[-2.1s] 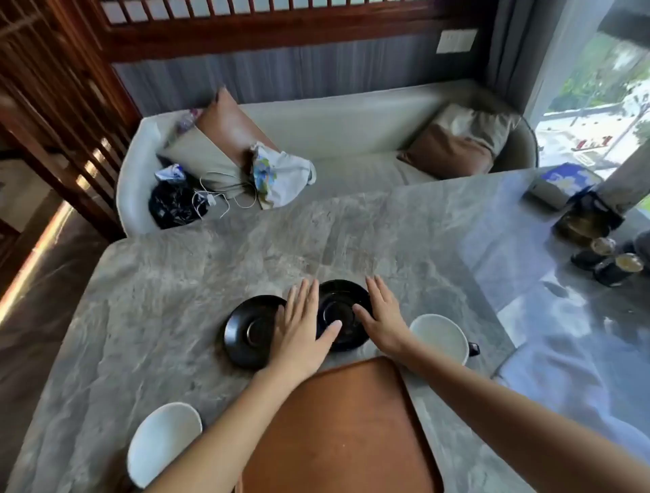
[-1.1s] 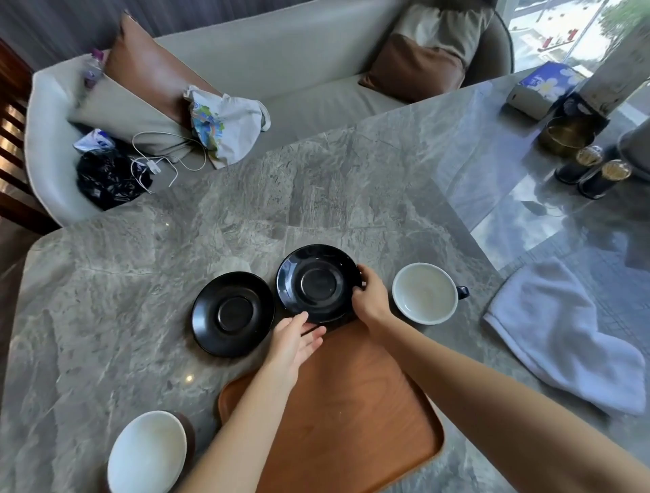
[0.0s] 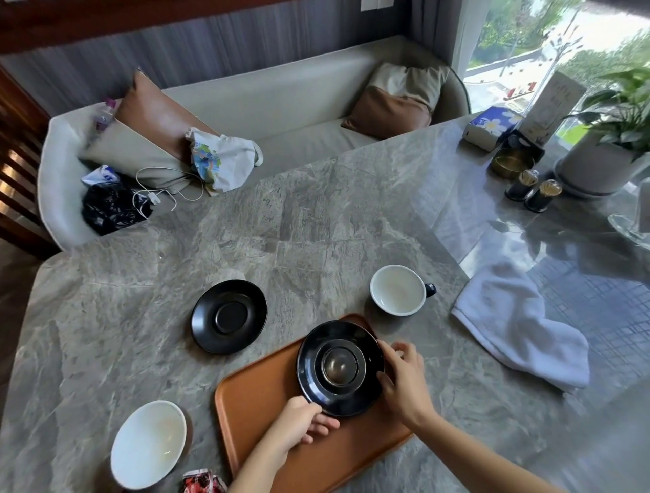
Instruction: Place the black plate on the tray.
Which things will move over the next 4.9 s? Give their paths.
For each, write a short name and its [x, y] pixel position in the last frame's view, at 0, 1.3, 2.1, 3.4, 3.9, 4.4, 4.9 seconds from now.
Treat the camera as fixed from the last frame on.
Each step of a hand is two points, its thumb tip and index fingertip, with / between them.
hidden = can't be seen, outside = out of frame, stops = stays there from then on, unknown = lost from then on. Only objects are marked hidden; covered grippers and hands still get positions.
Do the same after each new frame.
glossy black saucer: [340, 368] [347, 351] stops
matte black saucer: [229, 316] [229, 316] [229, 316] [252, 380] [262, 410] [259, 406] [259, 406]
left hand: [317, 408]/[328, 408] [317, 382]/[319, 396] [216, 353]/[204, 350] [262, 427]/[272, 436] [271, 456]/[296, 459] [266, 453]/[291, 454] [264, 451]/[288, 454]
right hand: [380, 374]/[374, 338] [382, 357]/[380, 348] [269, 334]/[266, 316] [289, 343]/[274, 338] [285, 360]/[264, 356] [283, 362]/[272, 345] [282, 361]/[272, 353]

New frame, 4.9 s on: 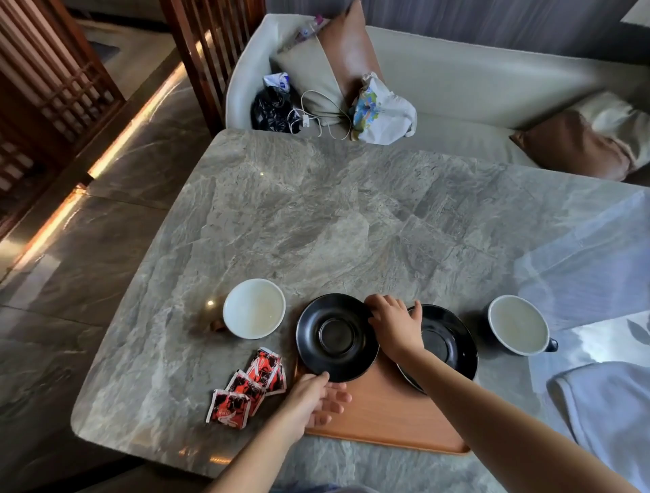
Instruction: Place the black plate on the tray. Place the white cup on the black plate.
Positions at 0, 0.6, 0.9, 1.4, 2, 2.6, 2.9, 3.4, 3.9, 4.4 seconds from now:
white cup with brown outside: [254, 309] [254, 309] [254, 309] [255, 314] [288, 301] [331, 328] [337, 325] [337, 328] stops
white cup with black outside: [518, 325] [518, 325] [518, 325] [517, 337] [507, 324] [442, 341] [444, 342] [445, 345] stops
left hand: [325, 373]/[344, 389] [295, 360]/[303, 368] [233, 313]/[218, 306] [245, 327]/[236, 343] [273, 316]/[271, 332] [312, 337]/[300, 347] [321, 334]/[307, 343] [330, 350]/[314, 358] [411, 370]/[394, 319] [587, 455]/[575, 395]
right hand: [373, 316]/[366, 304] [385, 311]/[387, 289] [518, 327]/[540, 308] [520, 352]/[517, 379] [505, 352]/[494, 360] [460, 360]/[452, 383] [458, 359]/[451, 385] [458, 365]/[446, 386] [479, 379]/[500, 338] [584, 429]/[596, 385]

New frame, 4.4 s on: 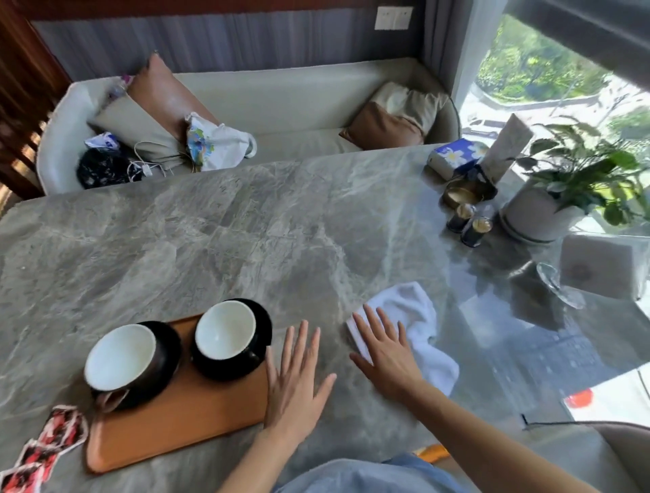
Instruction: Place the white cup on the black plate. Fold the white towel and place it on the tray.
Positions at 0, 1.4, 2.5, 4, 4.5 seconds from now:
white towel: [409, 333] [354, 266] [358, 359] [354, 350] [357, 336]
left hand: [332, 372]/[315, 328] [277, 243]/[282, 237] [297, 373]/[298, 370] [346, 364]/[313, 333] [328, 354]/[310, 327]
right hand: [351, 351]/[356, 312] [401, 205]/[387, 200] [425, 332]/[418, 344] [392, 334]/[394, 302] [402, 308]/[397, 282]

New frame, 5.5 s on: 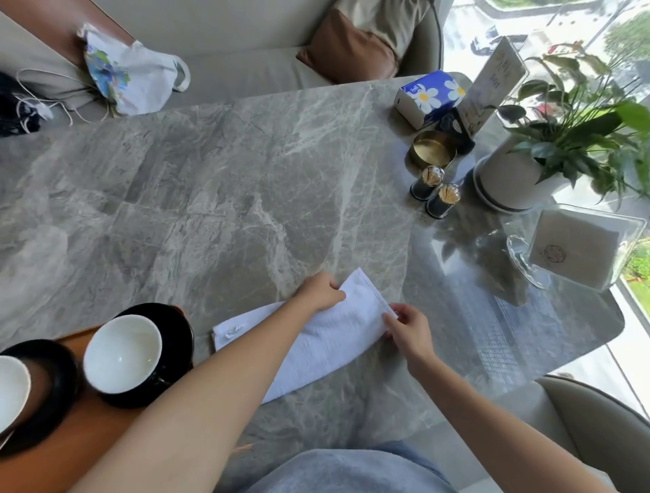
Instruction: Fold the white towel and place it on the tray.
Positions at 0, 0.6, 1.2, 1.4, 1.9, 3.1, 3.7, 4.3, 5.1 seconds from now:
white towel: [315, 340] [276, 282] [284, 283] [298, 350] [300, 349] [301, 343] [304, 349] stops
left hand: [337, 296]/[330, 294] [254, 211]/[259, 213] [233, 288]/[250, 281] [258, 367]/[272, 363] [264, 346]/[274, 346] [256, 355]/[250, 347] [263, 385]/[258, 395] [290, 376]/[286, 339] [308, 371]/[285, 332]
right hand: [385, 317]/[382, 312] [326, 211]/[331, 194] [316, 283]/[311, 265] [327, 361]/[316, 346] [329, 332]/[337, 334] [329, 310]/[333, 302] [345, 357]/[353, 367] [317, 368]/[310, 332] [312, 364]/[328, 316]

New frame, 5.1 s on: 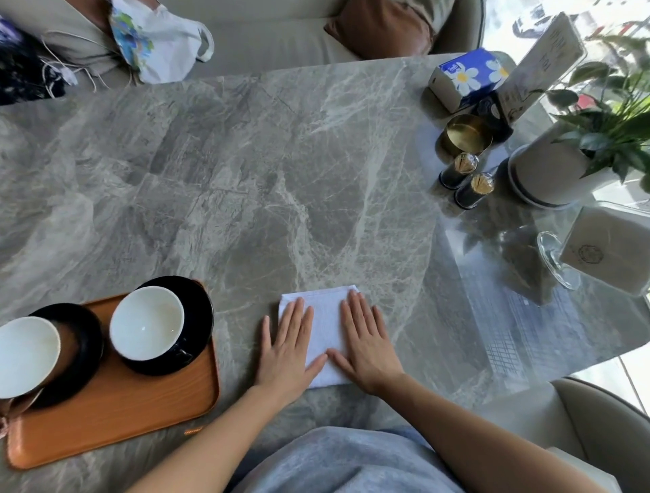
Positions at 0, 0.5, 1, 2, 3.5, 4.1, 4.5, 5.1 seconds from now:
white towel: [323, 335] [323, 335] [322, 332] [334, 343] [326, 347] stops
left hand: [324, 354]/[302, 314] [319, 366]/[317, 327] [326, 391]/[326, 355] [311, 380]/[319, 365] [298, 353]/[291, 333] [298, 343]/[294, 337] [304, 352]/[302, 328] [330, 375]/[321, 337]
right hand: [328, 347]/[347, 301] [348, 346]/[346, 321] [366, 378]/[359, 367] [366, 363]/[360, 355] [363, 326]/[356, 301] [357, 328]/[357, 298] [354, 332]/[357, 295] [330, 369]/[335, 322]

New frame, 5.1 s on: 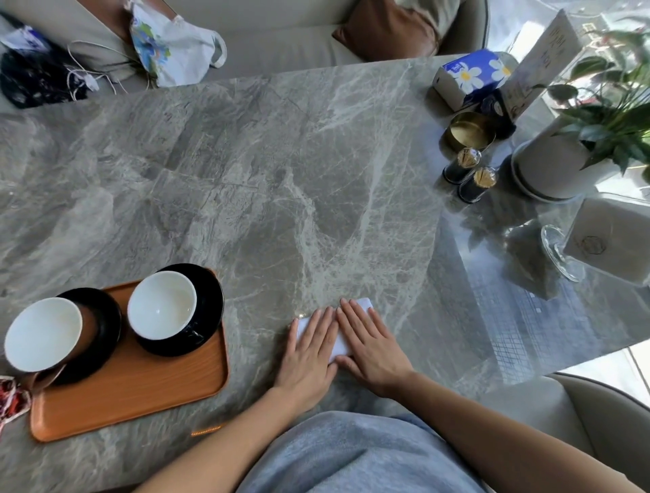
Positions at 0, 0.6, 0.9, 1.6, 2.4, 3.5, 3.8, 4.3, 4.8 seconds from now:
white towel: [335, 329] [333, 335] [333, 335] [336, 356] [164, 384] [166, 384] [163, 384] [152, 390] [152, 390]
left hand: [335, 360]/[326, 325] [307, 354]/[291, 319] [313, 356]/[293, 338] [323, 349]/[322, 330] [139, 381]/[130, 375] [152, 399]/[158, 364] [152, 390]/[159, 357] [143, 403]/[150, 360] [65, 450]/[57, 398]
right hand: [334, 354]/[340, 310] [346, 344]/[336, 322] [352, 342]/[344, 332] [365, 330]/[357, 324] [213, 353]/[214, 352] [203, 376]/[208, 350] [202, 376]/[211, 353] [199, 384]/[210, 347] [84, 437]/[79, 398]

